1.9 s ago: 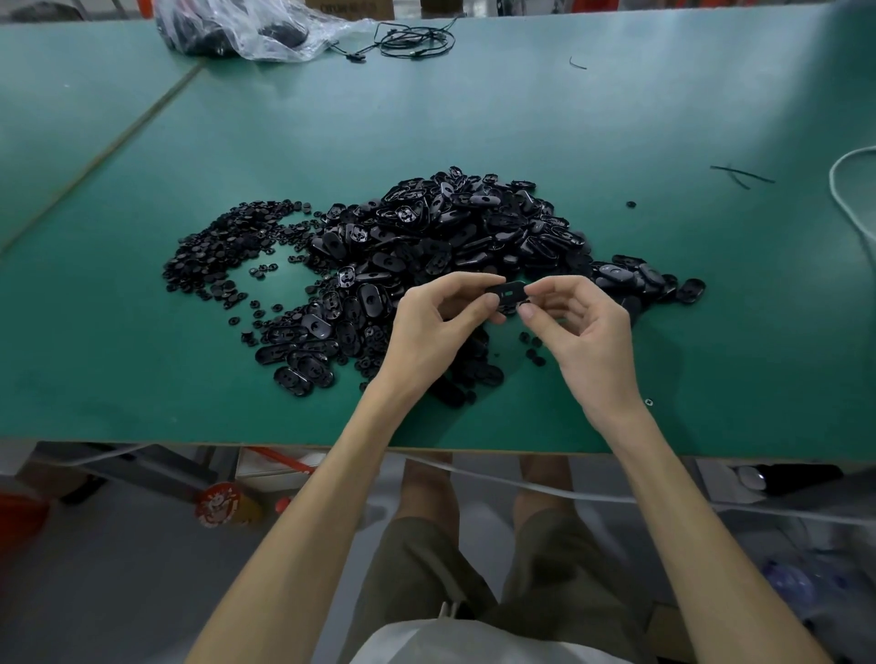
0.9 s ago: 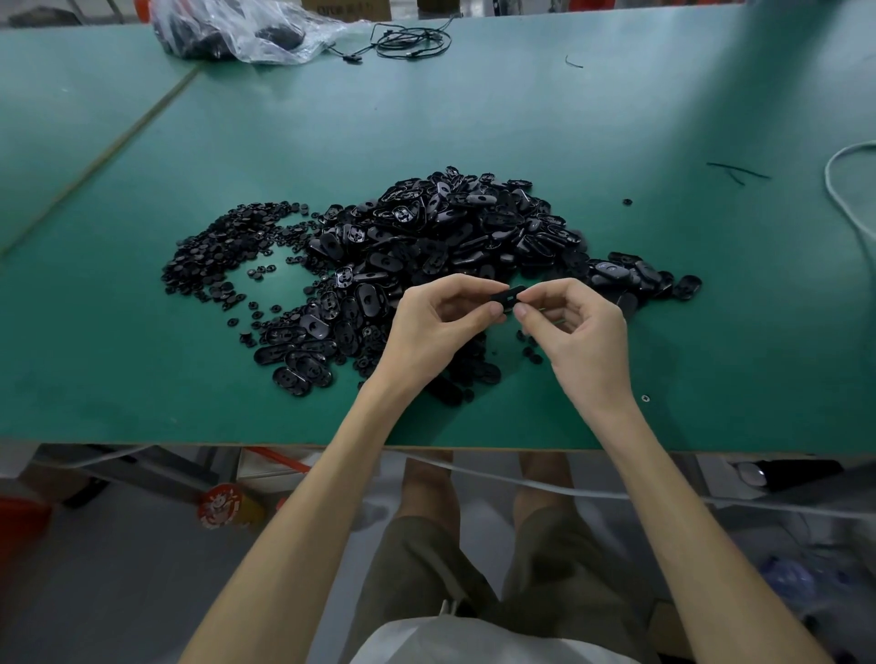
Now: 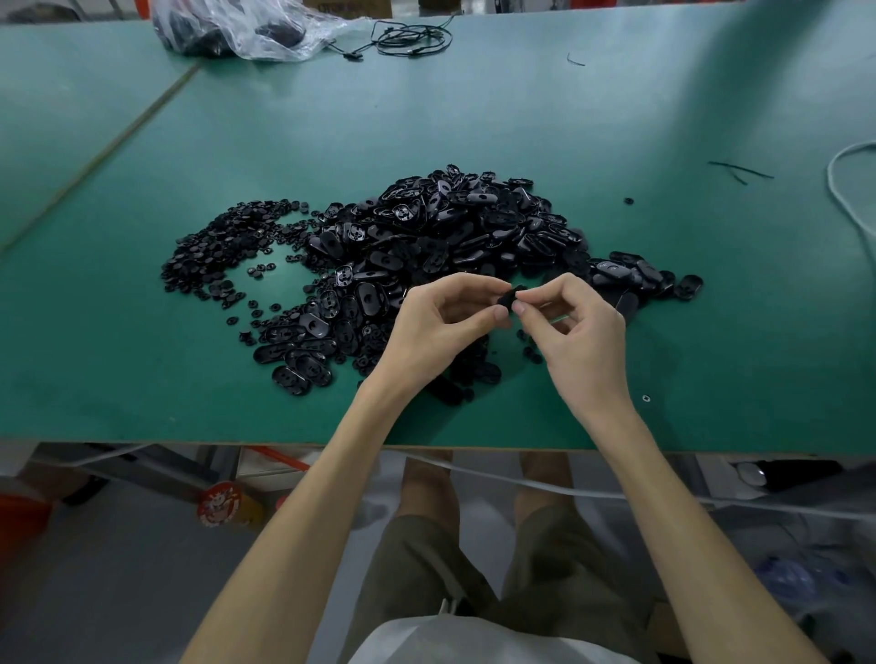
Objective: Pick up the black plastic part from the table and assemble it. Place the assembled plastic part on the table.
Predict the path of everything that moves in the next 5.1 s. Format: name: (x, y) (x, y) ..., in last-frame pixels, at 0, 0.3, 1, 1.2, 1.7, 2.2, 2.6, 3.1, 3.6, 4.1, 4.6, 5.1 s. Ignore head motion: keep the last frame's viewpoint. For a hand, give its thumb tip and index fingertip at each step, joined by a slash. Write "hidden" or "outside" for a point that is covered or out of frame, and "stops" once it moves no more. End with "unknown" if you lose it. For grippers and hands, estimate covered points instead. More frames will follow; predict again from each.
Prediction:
black oval plastic shell: (508, 298) (499, 295) (497, 297) (499, 299) (491, 307) (493, 304) (505, 295) (604, 269) hidden hidden hidden hidden
black oval plastic shell: hidden hidden hidden hidden hidden hidden hidden hidden hidden (465, 303) (471, 283) (490, 296)
left hand: (501, 313)/(500, 291) (487, 306)/(487, 284) (489, 310)/(490, 294) (492, 310)/(498, 294) (483, 317)/(496, 303) (491, 310)/(499, 293) (488, 305)/(495, 284) (489, 312)/(491, 294) (486, 313)/(475, 304) (490, 313)/(478, 306) (485, 297)/(475, 287) (483, 306)/(490, 284)
right hand: (518, 304)/(519, 306) (519, 307)/(504, 290) (511, 302)/(505, 280) (511, 307)/(508, 287) (501, 317)/(507, 307) (509, 311)/(505, 304) (523, 301)/(515, 290) (604, 291)/(617, 265) (561, 291)/(575, 261) (499, 330)/(509, 328) (504, 325)/(508, 320) (520, 307)/(516, 297)

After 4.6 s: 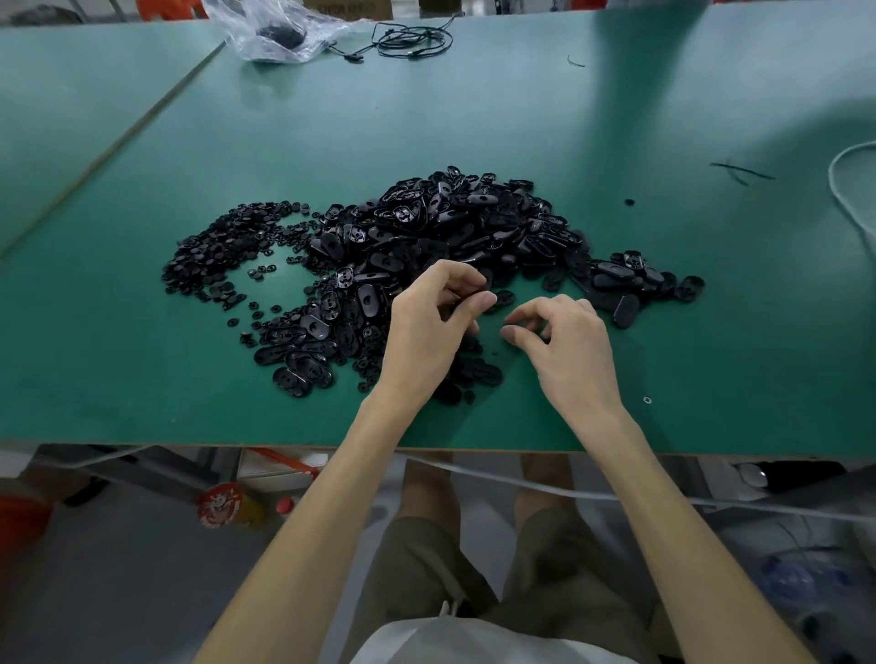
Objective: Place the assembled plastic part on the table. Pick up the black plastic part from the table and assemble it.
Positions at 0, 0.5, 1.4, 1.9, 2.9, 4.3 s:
black oval plastic shell: (474, 285) (492, 297) (491, 292) (501, 299) (504, 299) (497, 299)
left hand: (488, 298)/(478, 289) (485, 307)/(492, 285) (475, 302)/(489, 281) (496, 311)/(497, 291) (493, 314)/(492, 298) (484, 308)/(476, 297)
right hand: (506, 326)/(510, 321) (522, 308)/(518, 298) (531, 299)/(521, 293) (524, 302)/(518, 295) (518, 305)/(519, 299) (508, 307)/(492, 284)

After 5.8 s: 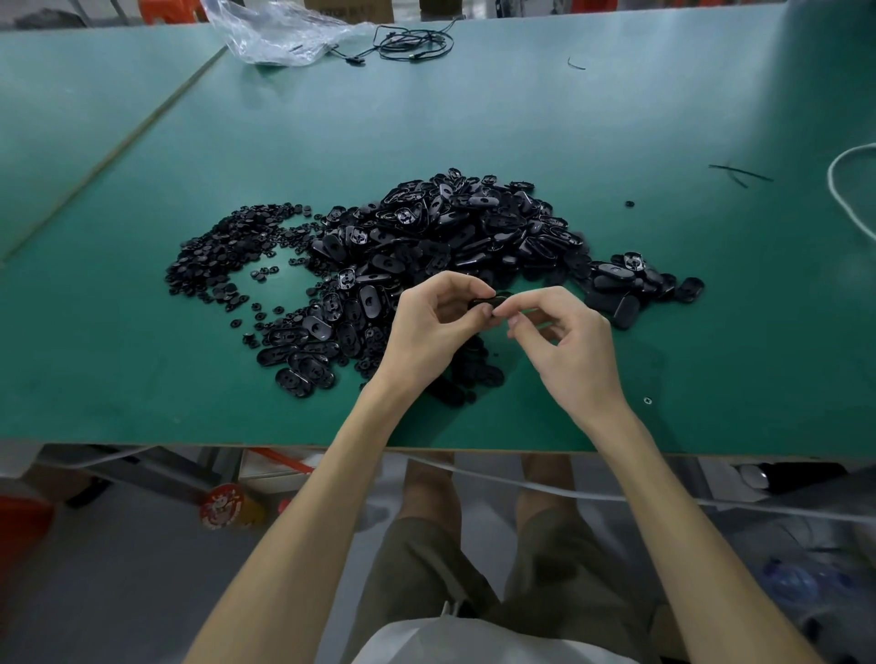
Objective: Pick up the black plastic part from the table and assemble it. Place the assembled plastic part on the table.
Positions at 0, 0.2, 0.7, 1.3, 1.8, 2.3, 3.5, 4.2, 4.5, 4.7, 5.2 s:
black oval plastic shell: hidden hidden (498, 302) (495, 316) (484, 291) (499, 302) (509, 308) stops
small round black insert: hidden hidden (536, 342) hidden hidden (535, 306) hidden hidden hidden hidden hidden
left hand: (486, 312)/(484, 299) (485, 306)/(487, 291) (450, 321)/(485, 299) (490, 315)/(491, 311) (471, 293)/(475, 291) (484, 301)/(498, 292) (503, 321)/(506, 300) (504, 322)/(505, 303) (506, 320)/(506, 302) (505, 318)/(505, 299) (497, 309)/(502, 294)
right hand: (514, 316)/(499, 311) (525, 309)/(506, 298) (587, 302)/(621, 258) (532, 312)/(541, 304) (511, 330)/(523, 322) (535, 307)/(537, 297) (527, 309)/(523, 293) (527, 311)/(523, 293) (529, 310)/(524, 289) (529, 307)/(527, 289) (537, 301)/(538, 284)

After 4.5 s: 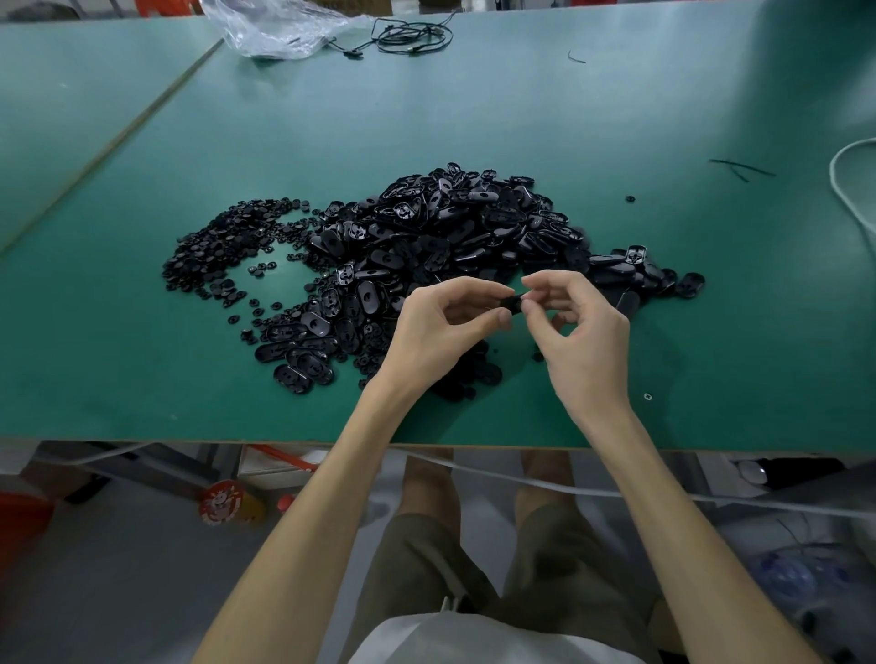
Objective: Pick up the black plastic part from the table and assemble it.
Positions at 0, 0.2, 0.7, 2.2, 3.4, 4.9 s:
black oval plastic shell: (511, 303) (512, 300) (512, 299) (508, 304) (489, 309) hidden
left hand: (505, 315)/(506, 297) (505, 313)/(505, 295) (496, 305)/(501, 290) (500, 315)/(500, 301) (488, 319)/(492, 308) (480, 309)/(477, 285)
right hand: (529, 305)/(524, 284) (529, 303)/(527, 284) (537, 296)/(538, 279) (503, 313)/(516, 300) (504, 317)/(504, 311) (574, 298)/(581, 243)

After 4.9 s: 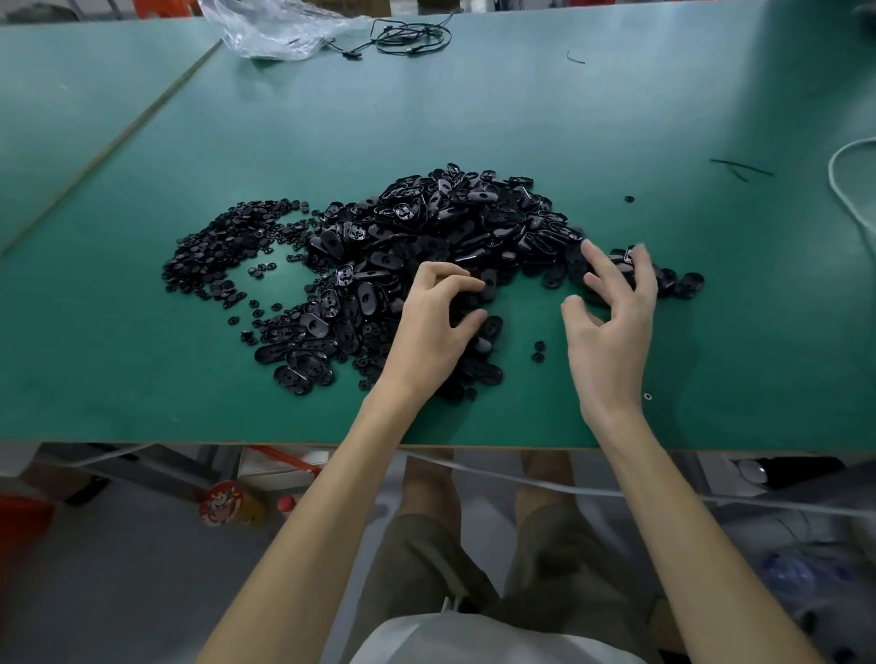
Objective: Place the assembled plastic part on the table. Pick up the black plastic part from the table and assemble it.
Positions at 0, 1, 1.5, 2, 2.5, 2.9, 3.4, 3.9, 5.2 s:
black oval plastic shell: hidden (452, 285) (455, 283) (475, 296) (474, 278) (477, 280) (484, 288) (487, 291) (506, 303)
small round black insert: (539, 346) hidden hidden hidden hidden (527, 306) (526, 307) (528, 302) hidden
left hand: (480, 310)/(477, 285) (466, 289)/(458, 282) (461, 280)/(461, 274) (458, 265)/(463, 308) (460, 282)/(476, 274) (467, 287)/(479, 274) (476, 294)/(488, 280) (481, 297)/(492, 283) (505, 314)/(500, 316)
right hand: (574, 298)/(580, 243) (516, 324)/(532, 324) (500, 335)/(507, 314) (515, 324)/(534, 307) (528, 318)/(531, 301) (530, 307)/(524, 295) (533, 307)/(528, 289) (534, 303)/(532, 284) (517, 311)/(519, 301)

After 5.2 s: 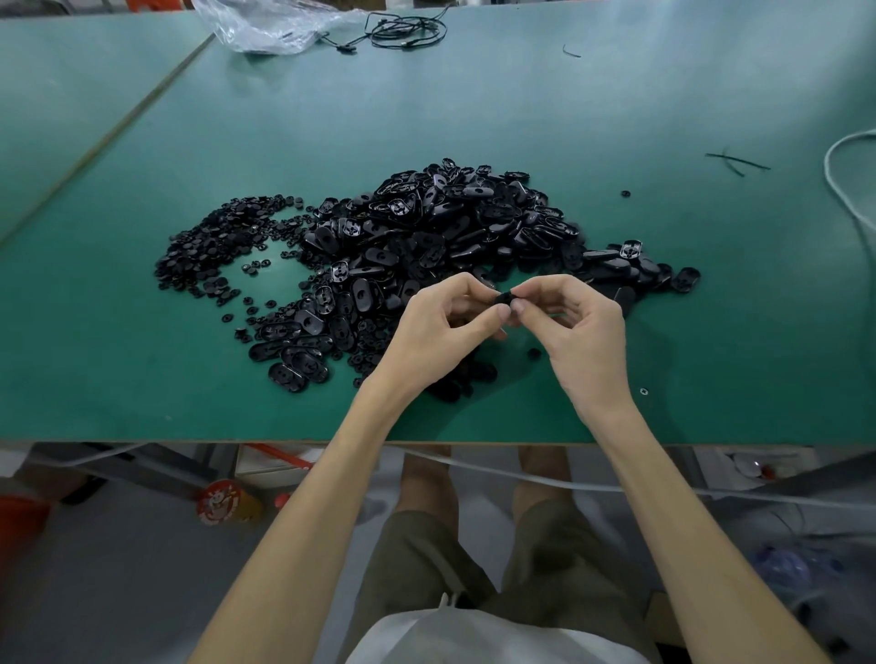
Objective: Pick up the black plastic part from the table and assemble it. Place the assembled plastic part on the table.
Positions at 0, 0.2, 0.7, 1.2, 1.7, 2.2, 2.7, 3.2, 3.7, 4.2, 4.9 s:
black oval plastic shell: (504, 298) (502, 299) (500, 302) (491, 287) (498, 301) (491, 307) (482, 309) (486, 302) (563, 270) hidden hidden
left hand: (502, 309)/(497, 311) (495, 306)/(497, 311) (498, 311)/(498, 308) (478, 293)/(481, 298) (489, 305)/(490, 309) (492, 312)/(496, 310) (486, 318)/(489, 314) (487, 305)/(491, 305) (485, 294)/(490, 278) (475, 296)/(496, 285) (474, 261)/(466, 251)
right hand: (515, 306)/(516, 296) (514, 306)/(515, 298) (513, 309)/(513, 306) (509, 313)/(495, 289) (518, 303)/(511, 283) (514, 305)/(504, 294) (502, 314)/(499, 301) (512, 312)/(498, 309) (574, 287)/(560, 262) (584, 293)/(613, 251) (474, 339)/(482, 311)

